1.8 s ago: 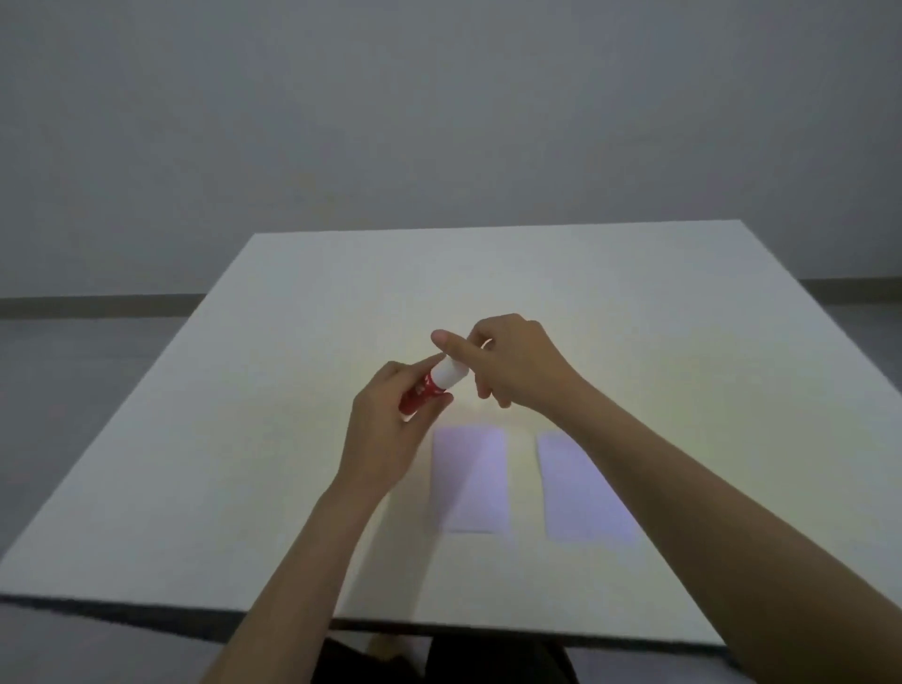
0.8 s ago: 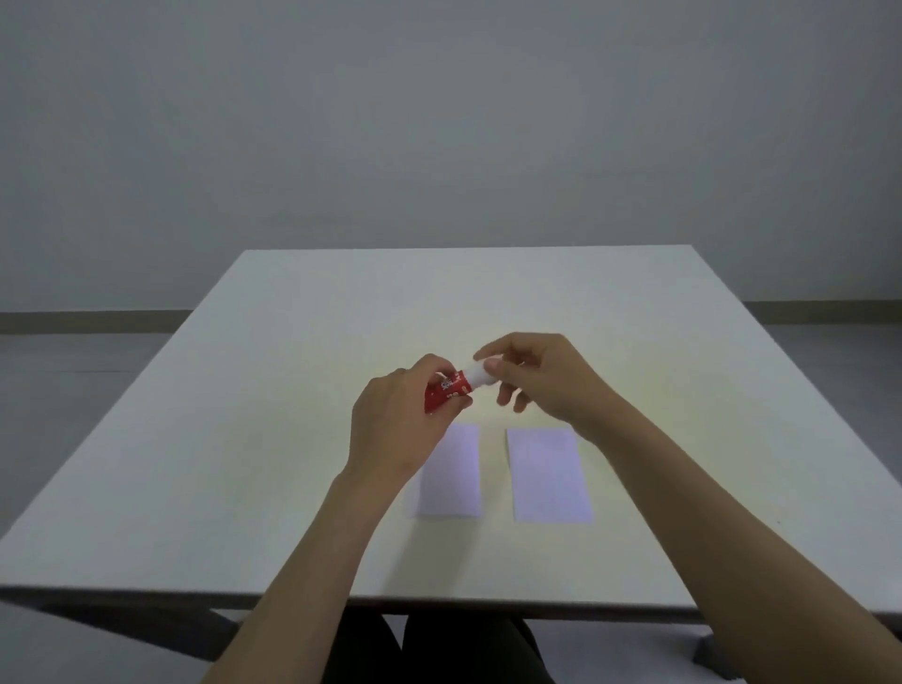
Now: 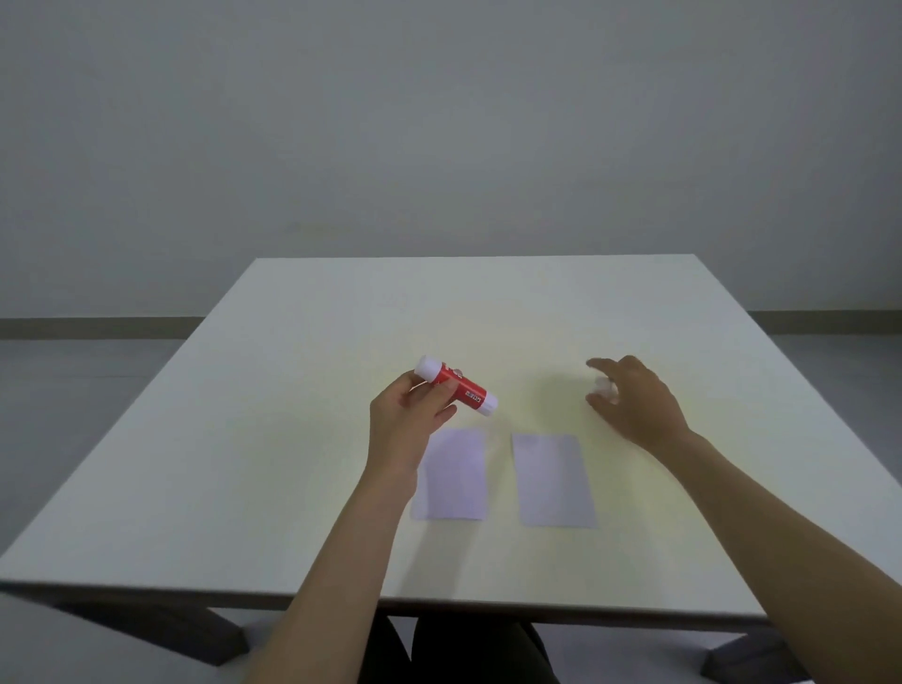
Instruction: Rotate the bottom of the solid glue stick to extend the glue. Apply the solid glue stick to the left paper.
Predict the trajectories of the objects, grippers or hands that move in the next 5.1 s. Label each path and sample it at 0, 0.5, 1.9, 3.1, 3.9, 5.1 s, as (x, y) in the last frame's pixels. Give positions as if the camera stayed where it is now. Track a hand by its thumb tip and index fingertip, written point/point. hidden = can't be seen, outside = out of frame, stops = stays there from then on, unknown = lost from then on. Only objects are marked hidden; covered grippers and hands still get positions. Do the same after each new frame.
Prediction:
red and white glue stick: (458, 386) (461, 373) (445, 365) (453, 376) (458, 445) (490, 485)
left hand: (448, 380)/(450, 370) (457, 350)/(461, 336) (436, 351)/(433, 334) (445, 361)/(448, 345) (432, 506)/(435, 423) (433, 507)/(432, 422)
right hand: (592, 397)/(594, 367) (484, 374)/(465, 410) (478, 366)/(469, 411) (486, 355)/(452, 387) (464, 437)/(463, 434) (492, 481)/(478, 469)

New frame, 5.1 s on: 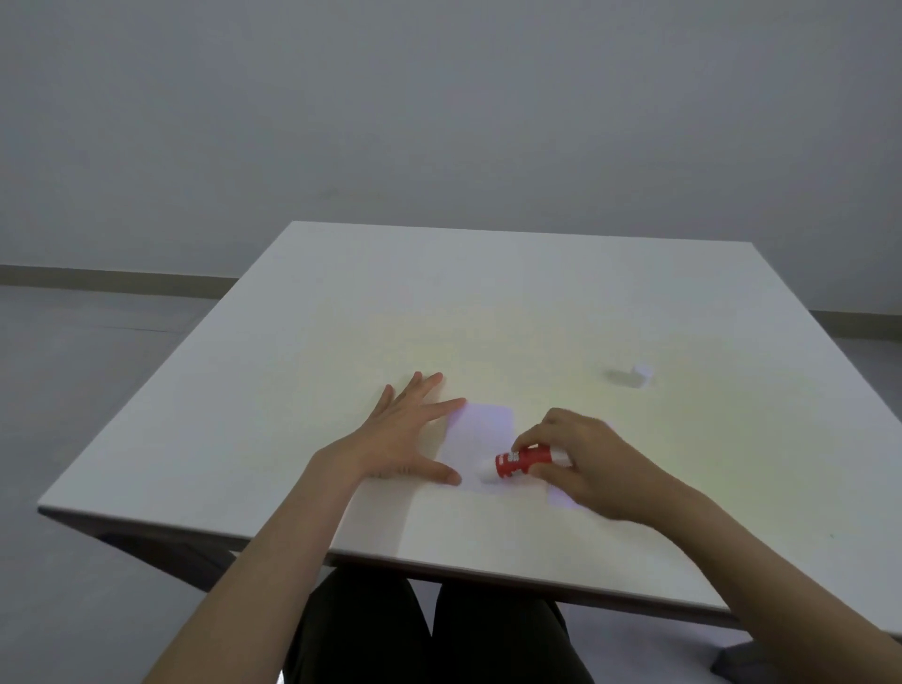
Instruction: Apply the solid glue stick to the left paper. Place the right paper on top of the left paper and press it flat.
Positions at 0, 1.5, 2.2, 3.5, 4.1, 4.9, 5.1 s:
red and white glue stick: (521, 461) (495, 440) (536, 413) (494, 385) (425, 338) stops
pale purple paper sheet: (478, 446) (478, 446) (478, 446) (478, 446) (479, 441) (485, 417) (526, 377)
left hand: (459, 479)/(463, 395) (458, 481)/(462, 395) (458, 479)/(462, 396) (500, 372)/(492, 364) (428, 319)/(425, 354) (428, 337)/(405, 307) (447, 337)/(442, 345)
right hand: (524, 457)/(510, 445) (500, 432)/(487, 425) (543, 408)/(533, 398) (505, 390)/(482, 381) (450, 485)/(448, 447) (499, 436)/(495, 442) (563, 366)/(556, 359)

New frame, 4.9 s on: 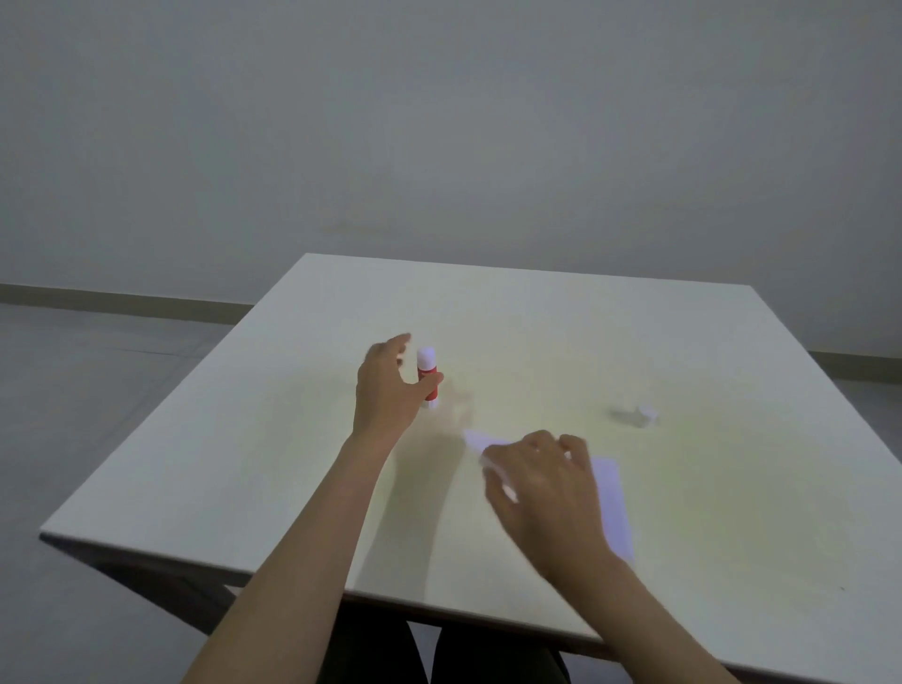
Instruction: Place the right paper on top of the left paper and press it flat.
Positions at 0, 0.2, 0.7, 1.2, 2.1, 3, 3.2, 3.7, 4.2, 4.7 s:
pale purple paper sheet: (489, 454) (530, 414) (554, 405) (590, 415) (589, 488) (589, 499) (589, 500) (588, 502) (583, 499) (531, 489)
left hand: (434, 372)/(413, 342) (453, 374)/(449, 382) (529, 427)/(523, 421) (562, 424)/(547, 411) (567, 488)/(538, 458) (565, 498)/(540, 468) (565, 498)/(539, 467) (561, 492)/(573, 457) (576, 543)/(565, 451) (517, 531)/(515, 442)
right hand: (503, 474)/(499, 480) (567, 406)/(560, 399) (601, 441)/(587, 431) (643, 473)/(638, 452) (635, 507)/(640, 518) (642, 518)/(641, 528) (642, 524)/(641, 529) (644, 518)/(641, 504) (622, 550)/(594, 512) (564, 579)/(520, 538)

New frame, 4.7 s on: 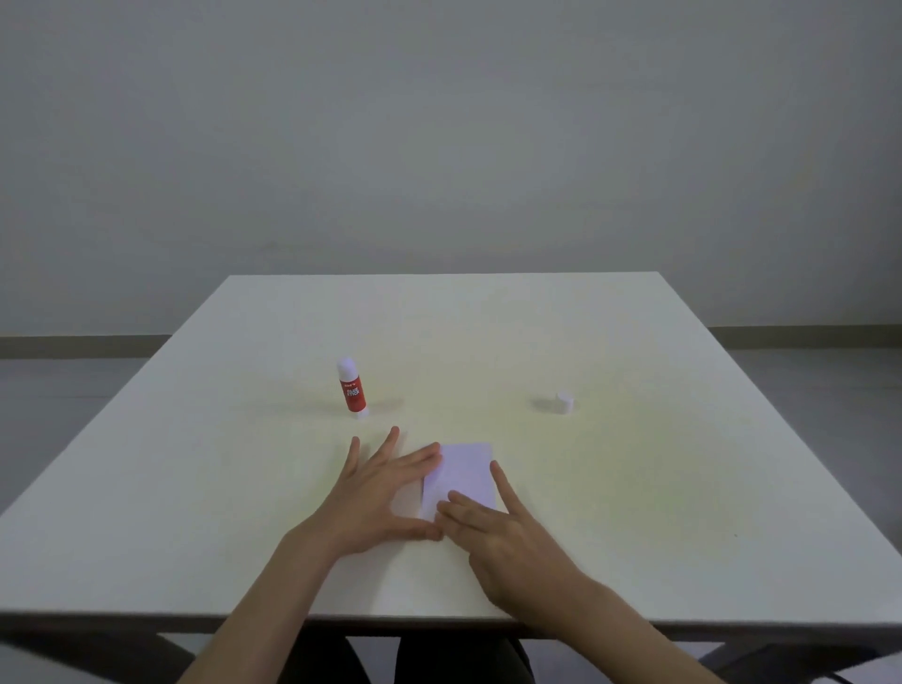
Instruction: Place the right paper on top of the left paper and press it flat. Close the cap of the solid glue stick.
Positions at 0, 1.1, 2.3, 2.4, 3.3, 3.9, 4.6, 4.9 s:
red and white glue stick: (352, 388) (352, 388) (352, 388) (352, 388) (352, 388) (352, 388) (397, 391) (420, 402)
left hand: (447, 529)/(443, 442) (443, 527)/(436, 439) (443, 527)/(436, 440) (443, 526)/(436, 438) (442, 526)/(435, 438) (397, 446)/(393, 412) (403, 382)/(407, 392) (422, 391)/(434, 381)
right hand: (494, 568)/(451, 534) (517, 584)/(474, 542) (477, 547)/(461, 499) (498, 561)/(476, 516) (467, 480)/(461, 431) (445, 524)/(441, 502) (439, 420)/(421, 385) (422, 441)/(404, 430)

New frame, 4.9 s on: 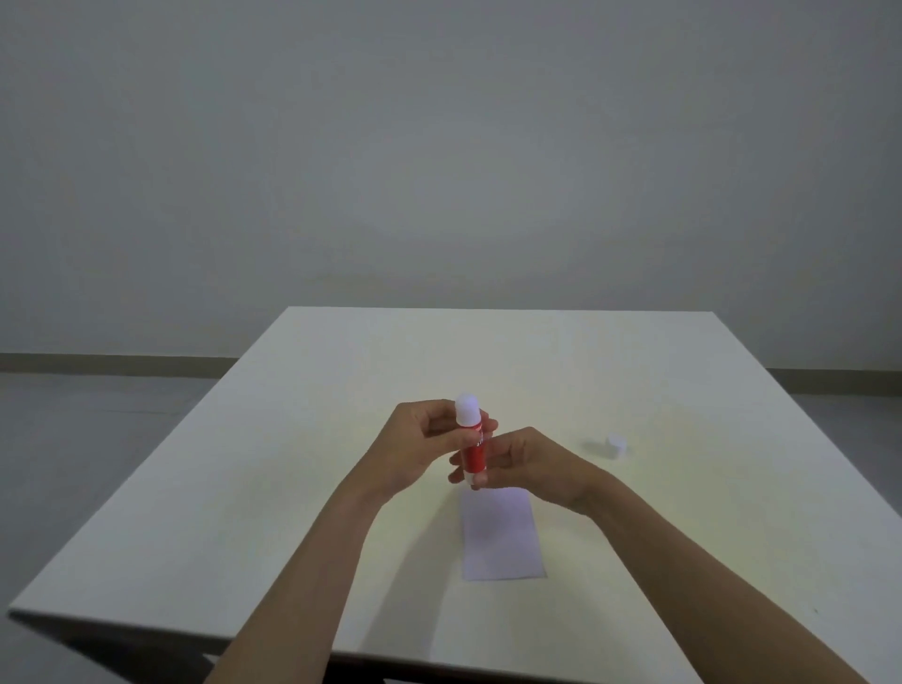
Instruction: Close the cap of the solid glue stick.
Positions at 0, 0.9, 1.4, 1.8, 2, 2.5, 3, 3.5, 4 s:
red and white glue stick: (472, 441) (484, 432) (450, 423) (459, 430) (461, 432) (472, 454) (449, 437) (411, 423) (421, 431)
white glue stick cap: (616, 447) (616, 447) (571, 433) (530, 420) (506, 420) (499, 449) (467, 421) (407, 404) (419, 412)
left hand: (474, 431)/(486, 422) (494, 418)/(489, 408) (472, 426)/(467, 410) (481, 438)/(480, 411) (482, 438)/(481, 411) (482, 457)/(483, 432) (467, 444)/(454, 431) (423, 418)/(406, 416) (434, 430)/(416, 423)
right hand: (472, 481)/(454, 468) (480, 471)/(480, 465) (600, 445)/(599, 410) (521, 418)/(522, 411) (501, 415)/(496, 401) (485, 411)/(512, 466) (492, 405)/(504, 449) (488, 547)/(490, 479) (488, 542)/(489, 477)

